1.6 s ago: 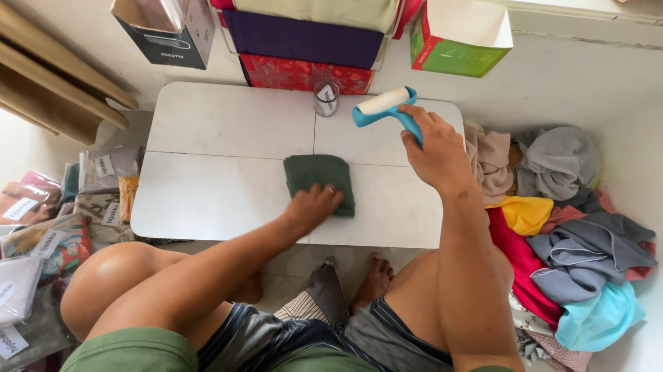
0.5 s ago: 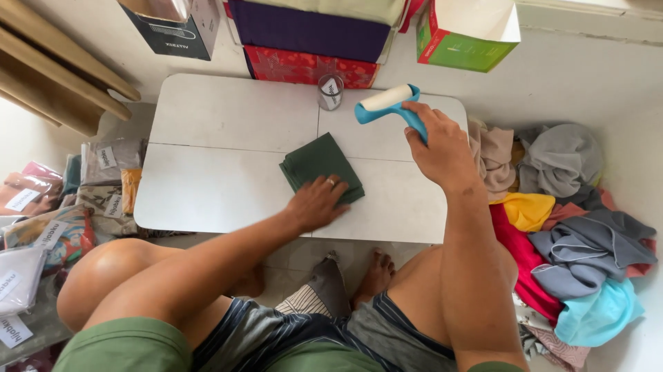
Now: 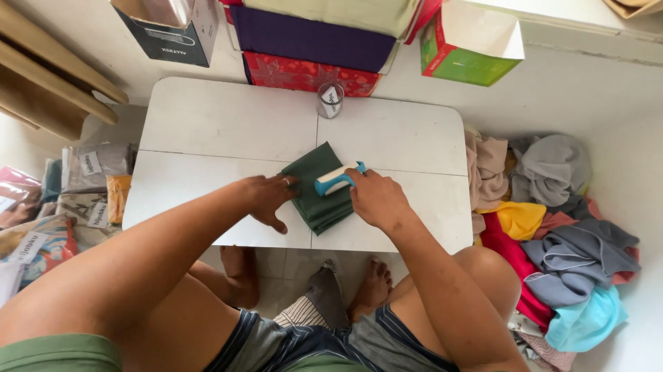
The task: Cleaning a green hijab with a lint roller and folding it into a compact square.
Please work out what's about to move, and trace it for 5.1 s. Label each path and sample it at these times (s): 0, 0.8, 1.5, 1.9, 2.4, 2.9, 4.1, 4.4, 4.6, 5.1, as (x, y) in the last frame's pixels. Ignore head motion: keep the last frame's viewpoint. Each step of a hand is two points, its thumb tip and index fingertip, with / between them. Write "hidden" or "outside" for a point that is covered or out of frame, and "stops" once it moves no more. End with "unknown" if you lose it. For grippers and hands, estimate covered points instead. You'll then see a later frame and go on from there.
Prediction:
dark green hijab: (320, 189) (313, 195) (311, 194) (311, 194) (311, 194) (311, 194) (318, 192) (312, 206) (309, 200) (317, 194)
blue lint roller: (343, 180) (330, 175) (336, 193) (337, 206) (308, 192) (318, 219) (326, 236) (444, 79) (497, 49) (488, 59)
left hand: (284, 230)/(295, 194) (275, 242)/(309, 205) (274, 229)/(301, 193) (296, 194)/(297, 179) (295, 221)/(286, 169) (266, 177)/(286, 165) (285, 185)/(294, 182) (304, 209)/(310, 184) (317, 253)/(330, 206) (323, 215)/(339, 190)
right hand: (357, 188)/(349, 175) (344, 192)/(340, 175) (347, 205)/(345, 190) (349, 215)/(346, 200) (322, 209)/(318, 188) (335, 234)/(331, 214) (345, 235)/(339, 221) (446, 124)/(464, 85) (494, 92)/(519, 49) (366, 128)/(393, 78)

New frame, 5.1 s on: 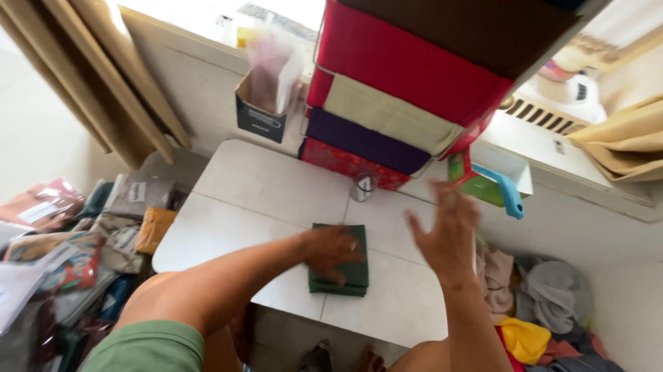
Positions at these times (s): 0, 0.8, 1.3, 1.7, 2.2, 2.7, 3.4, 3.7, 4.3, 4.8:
clear plastic bag: hidden (278, 77) (292, 69) (299, 185) (315, 216) (297, 198) (339, 234) (343, 245) (327, 217) (304, 180)
left hand: (342, 280)/(359, 260) (295, 76)/(290, 71) (281, 39)/(276, 36) (279, 126)/(290, 134) (289, 160)/(287, 168) (286, 158)/(287, 163) (305, 186)/(305, 146) (345, 224)/(351, 218) (333, 196)/(336, 191) (303, 200)/(303, 199)
right hand: (403, 213)/(432, 181) (373, 243)/(367, 218) (370, 250)/(365, 225) (401, 206)/(324, 190) (392, 216)/(382, 205) (366, 231)/(362, 201) (365, 227)/(369, 206) (360, 231)/(365, 210) (371, 218)/(383, 192) (356, 243)/(378, 235)

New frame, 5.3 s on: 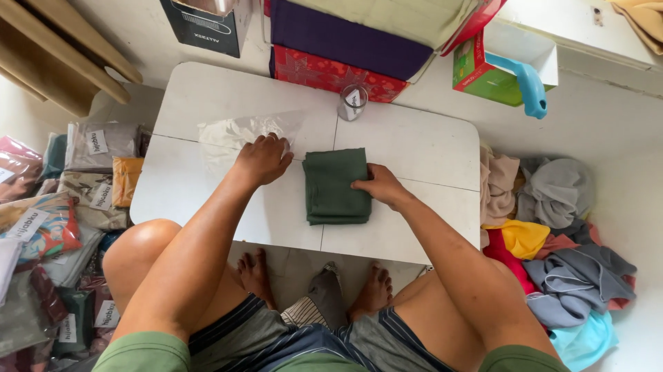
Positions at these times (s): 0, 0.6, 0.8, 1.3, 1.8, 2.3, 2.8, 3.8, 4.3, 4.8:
dark green hijab: (338, 186) (396, 170) (406, 164) (377, 192) (363, 163) (364, 161) (350, 176) (332, 223) (386, 194) (370, 195)
clear plastic bag: (249, 141) (297, 170) (308, 174) (287, 188) (287, 188) (287, 188) (287, 188) (291, 178) (299, 180) (285, 184)
left hand: (289, 154)/(283, 149) (336, 205)/(345, 173) (349, 209)/(347, 178) (365, 172)/(364, 172) (338, 141)/(339, 129) (342, 167)/(342, 132) (332, 157)/(344, 150) (325, 182)/(307, 168) (305, 179)/(310, 169) (325, 186)/(325, 176)
right hand: (350, 185)/(355, 175) (406, 164)/(404, 150) (419, 158)/(419, 143) (396, 172)/(388, 155) (377, 169)/(379, 142) (384, 169)/(383, 145) (382, 178)/(371, 168) (330, 229)/(312, 209) (374, 195)/(381, 176) (366, 196)/(366, 186)

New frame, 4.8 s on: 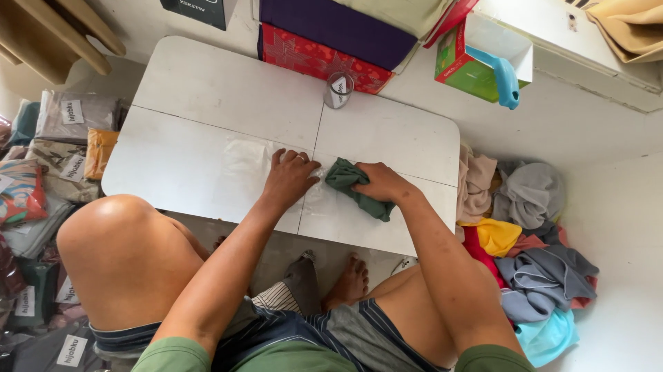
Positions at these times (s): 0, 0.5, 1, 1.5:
dark green hijab: (358, 189) (361, 188) (356, 198) (345, 183)
left hand: (315, 177)/(315, 167) (313, 162)/(314, 162) (321, 159)/(322, 160) (322, 153)/(324, 153)
right hand: (354, 190)/(355, 180) (356, 189)/(356, 179) (341, 189)/(353, 190) (338, 189)/(334, 150)

